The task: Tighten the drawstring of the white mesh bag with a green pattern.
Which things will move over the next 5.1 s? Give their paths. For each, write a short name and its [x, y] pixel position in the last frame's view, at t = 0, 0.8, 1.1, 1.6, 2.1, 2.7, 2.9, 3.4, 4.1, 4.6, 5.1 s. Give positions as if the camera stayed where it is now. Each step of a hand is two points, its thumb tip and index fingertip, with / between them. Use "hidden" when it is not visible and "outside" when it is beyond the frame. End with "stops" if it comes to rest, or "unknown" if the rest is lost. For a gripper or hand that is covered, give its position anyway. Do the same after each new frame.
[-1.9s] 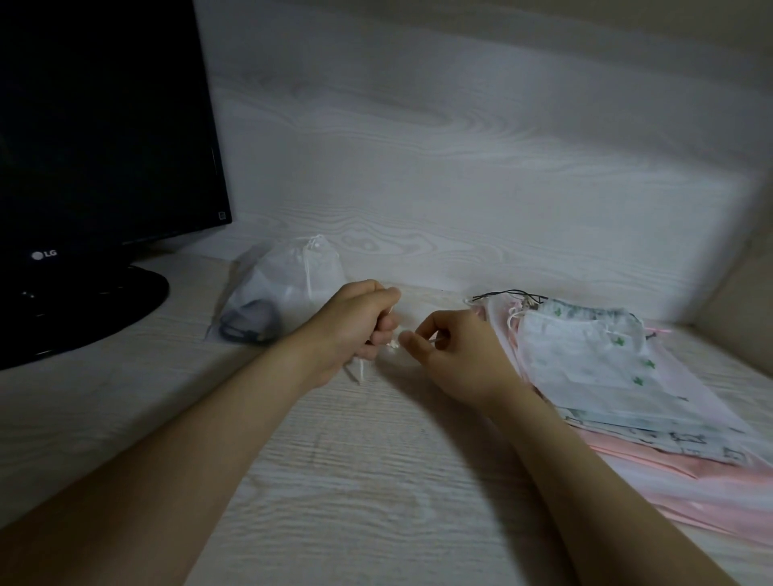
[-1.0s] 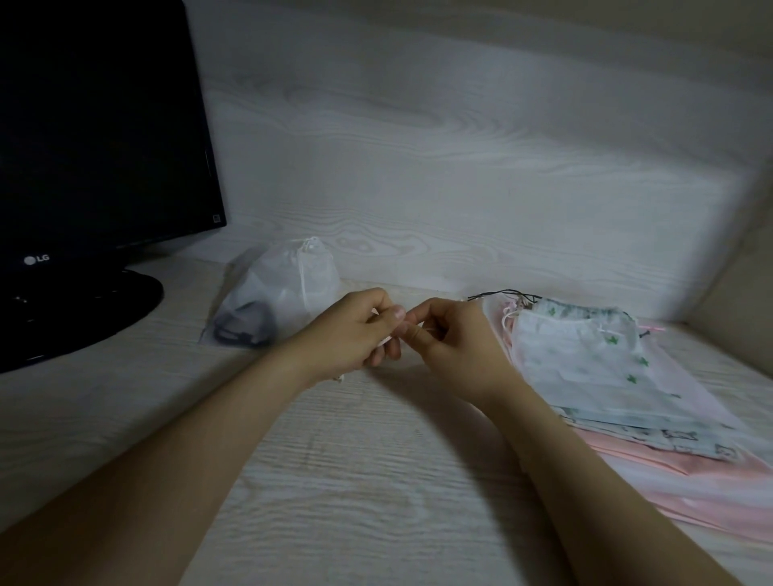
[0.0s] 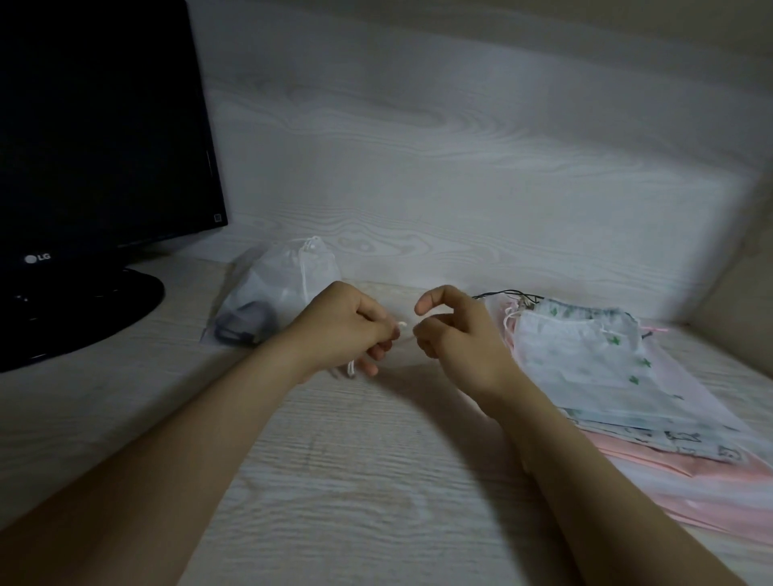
left hand: [398, 328]/[394, 340] [401, 322]/[407, 339] [404, 324]/[410, 335] [392, 335]/[404, 341] [399, 340]/[389, 293] [402, 327]/[409, 321] [379, 326]/[392, 331] [411, 340]/[408, 331] [395, 288]/[373, 322] [385, 280]/[386, 303] [409, 321]/[397, 325]
right hand: [425, 329]/[421, 316] [425, 315]/[421, 287] [395, 336]/[398, 320] [408, 328]/[392, 329] [408, 339]/[393, 342] [410, 333]/[410, 347] [410, 332]/[408, 341] [413, 335]/[408, 337] [414, 324]/[412, 332] stops

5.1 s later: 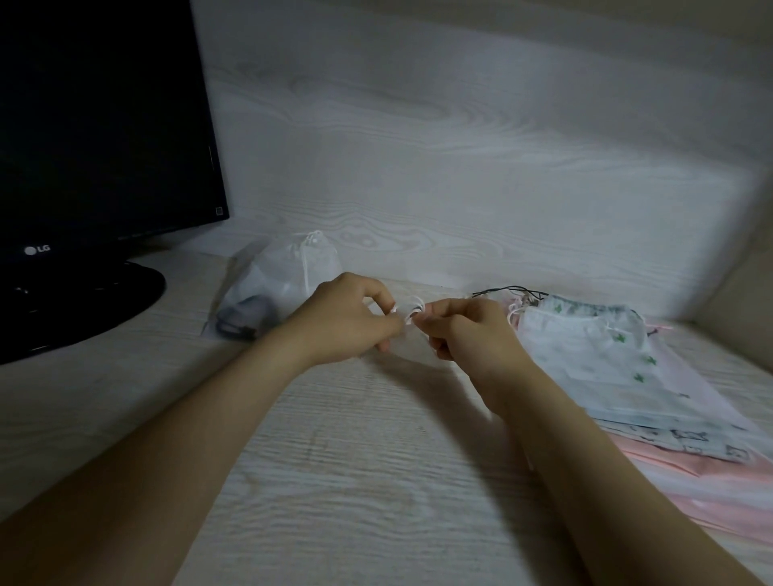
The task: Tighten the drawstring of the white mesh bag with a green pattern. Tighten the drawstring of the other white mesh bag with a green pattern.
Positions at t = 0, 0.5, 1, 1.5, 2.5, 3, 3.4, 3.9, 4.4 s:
white mesh drawstring bag with tan contents: [412, 342] [405, 339] [403, 335] [403, 334] [411, 317] [412, 272] [344, 293] [312, 280] [295, 273]
left hand: [412, 316]/[400, 320] [380, 281]/[369, 319] [358, 303]/[326, 316] [354, 315]/[328, 319] [372, 291]/[403, 278] [373, 241]/[374, 266] [303, 222]/[299, 237] [269, 262]/[274, 233] [307, 322]/[296, 281]
right hand: [420, 318]/[415, 325] [420, 320]/[415, 326] [430, 323]/[422, 316] [438, 320]/[434, 322] [446, 279]/[441, 283] [461, 285]/[479, 239] [394, 311]/[397, 286] [336, 313]/[333, 280] [366, 329]/[357, 322]

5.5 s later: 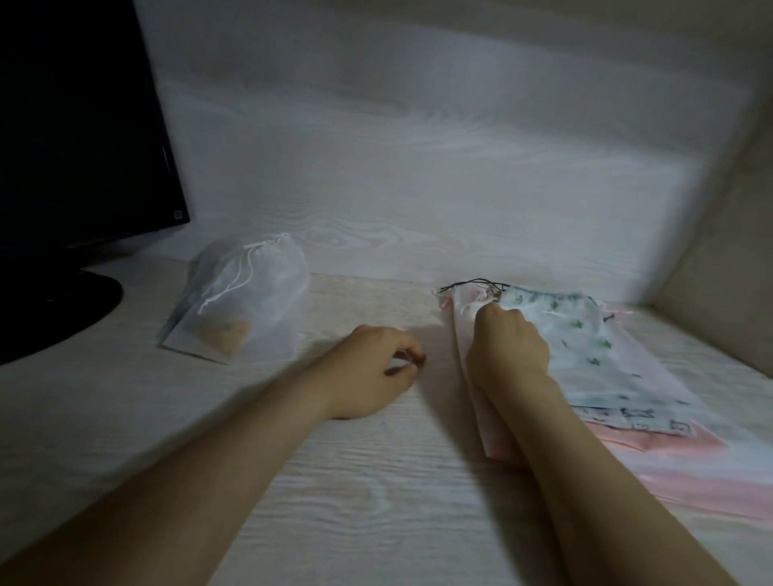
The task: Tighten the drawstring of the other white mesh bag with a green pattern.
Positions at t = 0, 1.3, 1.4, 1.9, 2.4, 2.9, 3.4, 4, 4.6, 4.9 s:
empty white mesh drawstring bag: [552, 352] [372, 315] [367, 320] [375, 314] [380, 307] [377, 308] [380, 314] [383, 312] [378, 313] [376, 314]
left hand: [414, 362]/[424, 357] [333, 311]/[341, 306] [338, 311]/[344, 307] [356, 308]/[321, 333] [353, 304]/[360, 289] [319, 283]/[328, 280] [308, 285]/[315, 263] [287, 279]/[286, 263] [291, 274]/[312, 267] [317, 287]/[323, 297]
right hand: [491, 333]/[486, 326] [414, 287]/[403, 282] [379, 322]/[386, 306] [415, 309]/[401, 300] [418, 313]/[401, 317] [440, 294]/[417, 289] [445, 295]/[439, 296] [455, 293]/[456, 272] [453, 303]/[432, 286] [421, 323]/[423, 326]

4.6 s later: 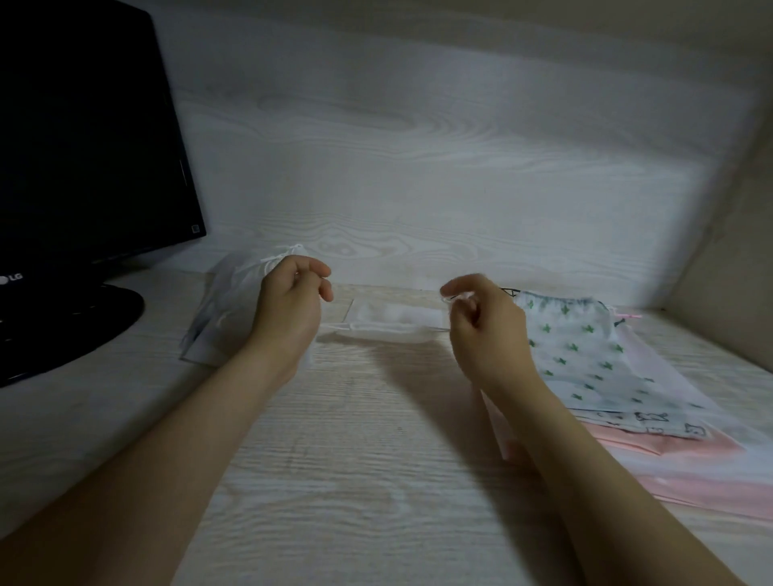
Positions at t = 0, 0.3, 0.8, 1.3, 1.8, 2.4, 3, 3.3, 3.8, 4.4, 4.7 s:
empty white mesh drawstring bag: [393, 321] [390, 322] [390, 327] [392, 330] [389, 332] [409, 339] [398, 354] [407, 355] [412, 370] [415, 375] [417, 376]
left hand: [307, 284]/[327, 277] [332, 296]/[338, 306] [327, 300]/[326, 304] [337, 298]/[331, 312] [343, 312]/[351, 317] [397, 324]/[403, 310] [389, 342]/[392, 309] [394, 346]/[396, 301] [398, 357]/[403, 284] [404, 337]/[415, 355] [397, 341]/[409, 351]
right hand: [464, 310]/[443, 294] [433, 331]/[435, 333] [433, 304]/[449, 338] [462, 306]/[468, 332] [439, 341]/[438, 340] [437, 303]/[423, 296] [427, 340]/[403, 340] [434, 327]/[407, 328] [403, 321]/[404, 350] [432, 315]/[419, 314] [451, 316]/[430, 322]

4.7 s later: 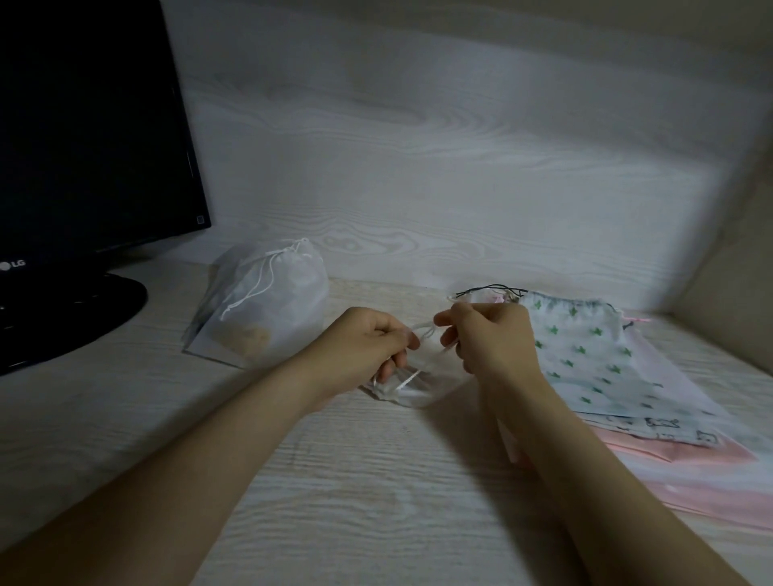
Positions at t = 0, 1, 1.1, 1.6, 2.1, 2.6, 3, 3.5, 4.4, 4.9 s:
empty white mesh drawstring bag: [423, 375] [410, 378] [406, 375] [403, 367] [408, 358] [418, 349] [408, 341] [416, 344] [408, 335] [409, 336]
left hand: [403, 338]/[415, 349] [407, 338]/[417, 354] [403, 331]/[414, 342] [407, 327]/[407, 317] [402, 345]/[397, 317] [416, 344]/[411, 325] [399, 309]/[400, 322] [394, 287]/[403, 346] [379, 328]/[384, 342] [388, 322]/[389, 342]
right hand: [459, 315]/[437, 321] [423, 324]/[412, 297] [407, 334]/[403, 309] [388, 342]/[395, 326] [421, 330]/[412, 334] [419, 312]/[411, 324] [416, 311]/[411, 325] [417, 311]/[410, 327] [438, 321]/[431, 328] [432, 320]/[421, 323]

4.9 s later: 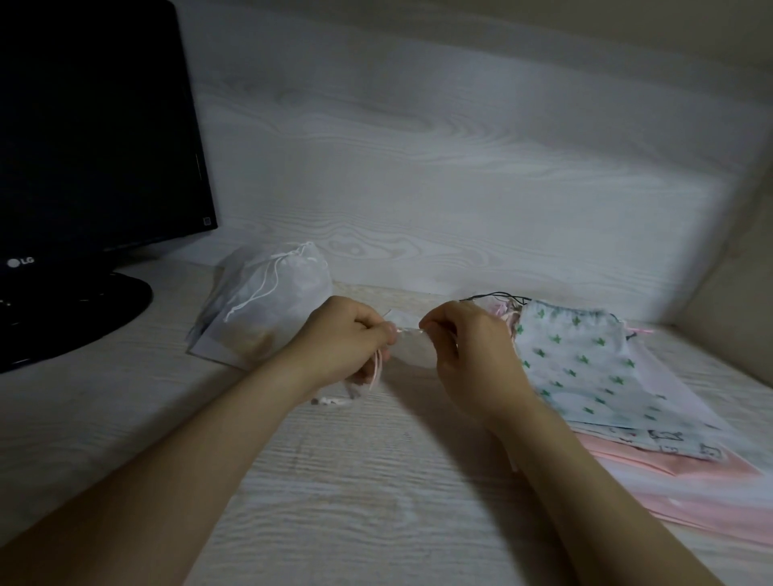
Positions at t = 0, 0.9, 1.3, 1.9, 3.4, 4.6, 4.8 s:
empty white mesh drawstring bag: [412, 342] [410, 346] [409, 352] [402, 369] [404, 376] [416, 381] [415, 374]
left hand: [392, 327]/[393, 347] [390, 311]/[382, 333] [383, 300]/[375, 330] [396, 293]/[387, 324] [408, 335]/[412, 341] [410, 344]/[413, 357] [404, 335]/[410, 345]
right hand: [435, 326]/[425, 329] [425, 316]/[435, 333] [433, 336]/[440, 346] [412, 338]/[422, 346] [424, 327]/[419, 338] [458, 294]/[462, 280] [445, 314]/[449, 275]

